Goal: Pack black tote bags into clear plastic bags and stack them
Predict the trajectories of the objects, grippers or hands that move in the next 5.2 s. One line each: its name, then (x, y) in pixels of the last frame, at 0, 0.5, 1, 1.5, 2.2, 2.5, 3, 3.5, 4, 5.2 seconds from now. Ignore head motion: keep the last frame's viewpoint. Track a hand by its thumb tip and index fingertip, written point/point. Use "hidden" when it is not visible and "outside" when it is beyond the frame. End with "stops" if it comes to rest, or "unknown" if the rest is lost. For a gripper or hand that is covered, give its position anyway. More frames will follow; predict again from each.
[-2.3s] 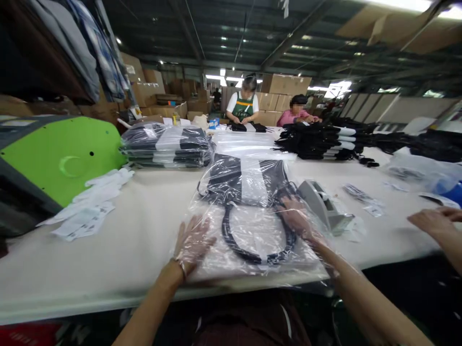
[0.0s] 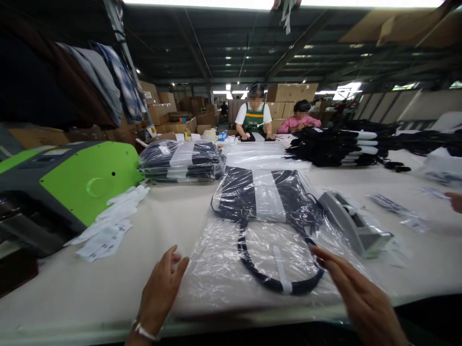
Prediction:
left hand: (181, 259)/(174, 250) (194, 254)/(190, 259) (246, 201)/(248, 194) (242, 213)/(239, 213) (251, 209)/(248, 212) (252, 209)/(248, 212) (252, 209)/(247, 212) (252, 209)/(248, 211) (251, 210)/(248, 211) (226, 212)/(216, 204)
right hand: (320, 261)/(310, 244) (225, 233)/(229, 225) (254, 221)/(254, 219) (264, 213)/(265, 216) (381, 222)/(380, 229) (370, 218)/(371, 226) (405, 238)/(408, 238) (381, 248)/(387, 250) (262, 213)/(264, 209) (297, 208)/(308, 193)

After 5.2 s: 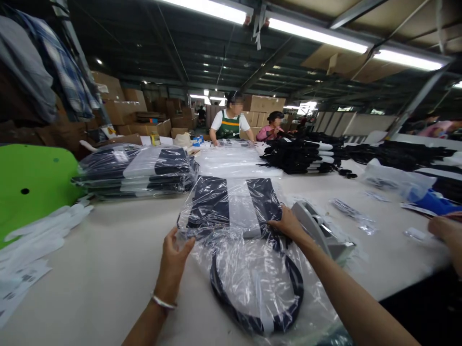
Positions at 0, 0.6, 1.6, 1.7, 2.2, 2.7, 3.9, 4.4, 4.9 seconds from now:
black tote bag in clear plastic bag: (244, 231) (232, 233) (223, 245) (225, 242) (219, 242) (214, 234) (218, 226) stops
left hand: (191, 235)/(180, 225) (195, 250)/(187, 230) (222, 302)/(233, 268) (217, 297)/(229, 267) (203, 310)/(215, 297) (198, 296)/(191, 310) (209, 251)/(201, 253) (199, 221)/(201, 229) (209, 251)/(215, 239)
right hand: (270, 219)/(279, 202) (267, 230)/(269, 221) outside outside outside (216, 270)/(220, 279) (215, 234)/(217, 242) (215, 237)/(217, 243) (217, 237)/(217, 240)

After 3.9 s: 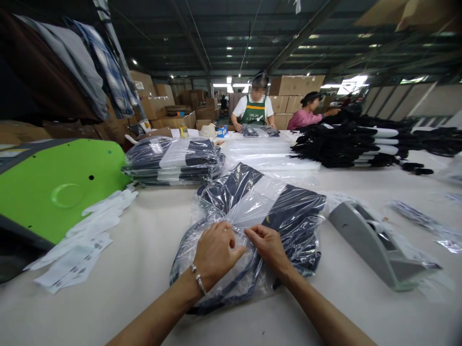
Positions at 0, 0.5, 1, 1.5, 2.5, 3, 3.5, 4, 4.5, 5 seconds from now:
left hand: (241, 248)/(233, 249) (230, 216)/(231, 224) (241, 248)/(246, 235) (233, 219)/(233, 231) (229, 227)/(229, 229) (228, 226)/(227, 229) unknown
right hand: (246, 230)/(247, 238) (245, 233)/(247, 240) (249, 234)/(248, 237) (246, 235)/(247, 237) (256, 243)/(258, 236) (282, 260)/(278, 243) (286, 263)/(279, 249) (287, 262)/(283, 249) (303, 276)/(295, 261) (299, 273)/(295, 261)

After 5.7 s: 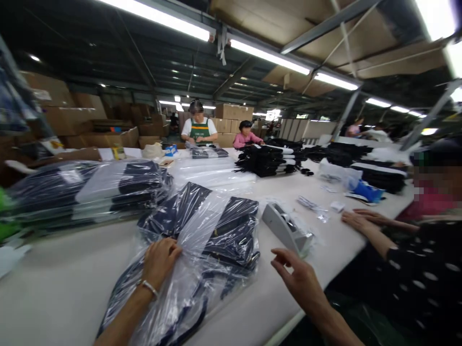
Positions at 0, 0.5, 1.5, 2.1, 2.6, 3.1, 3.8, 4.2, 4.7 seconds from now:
right hand: (279, 261)/(276, 251) (306, 225)/(306, 232) unknown

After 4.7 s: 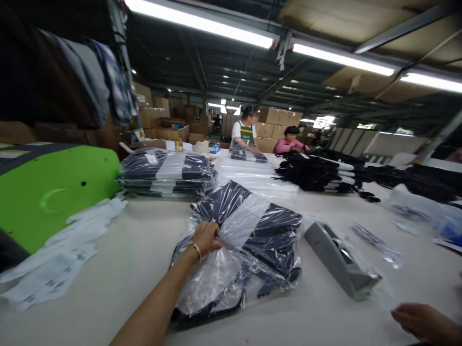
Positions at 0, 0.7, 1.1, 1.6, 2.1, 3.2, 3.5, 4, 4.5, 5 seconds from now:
black tote bag in clear plastic bag: (235, 240) (236, 238) (237, 238) (238, 239) (235, 242) (235, 196) (258, 204) (224, 258) (222, 257) (219, 243)
left hand: (219, 243)/(218, 234) (222, 242)/(219, 231) (223, 243)/(219, 231) (219, 242)/(219, 234) (189, 228)/(184, 220) (244, 143)/(236, 146) (261, 223)/(264, 223) (239, 332)/(247, 314) (264, 339)/(268, 304) (206, 305)/(227, 292)
right hand: (379, 304)/(398, 312) (222, 234)/(221, 230) (224, 236)/(224, 236) (224, 226)/(228, 209) (280, 226)/(285, 213) (272, 228)/(269, 229) (323, 208)/(300, 209) (305, 240)/(301, 243) (298, 247)/(302, 239) (305, 269)/(295, 260)

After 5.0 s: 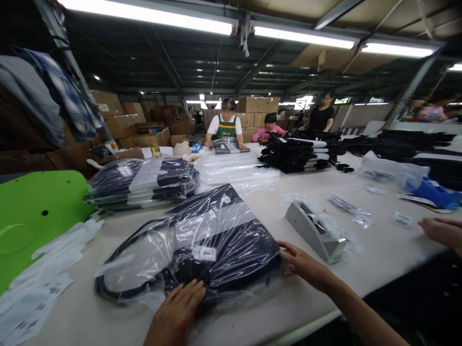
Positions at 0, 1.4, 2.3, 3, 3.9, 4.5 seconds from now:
black tote bag in clear plastic bag: (196, 245) (194, 253) (194, 258) (193, 256) (198, 249) (190, 257)
left hand: (188, 308)/(207, 291) (259, 267)/(269, 266) (263, 280)/(268, 270) (264, 302)/(274, 292) (255, 300)/(270, 291) (257, 298)/(272, 291)
right hand: (279, 251)/(273, 244) (275, 266)/(280, 263) (274, 269)/(270, 264) (281, 292)/(266, 271) (330, 226)/(334, 229) (352, 257)/(359, 264)

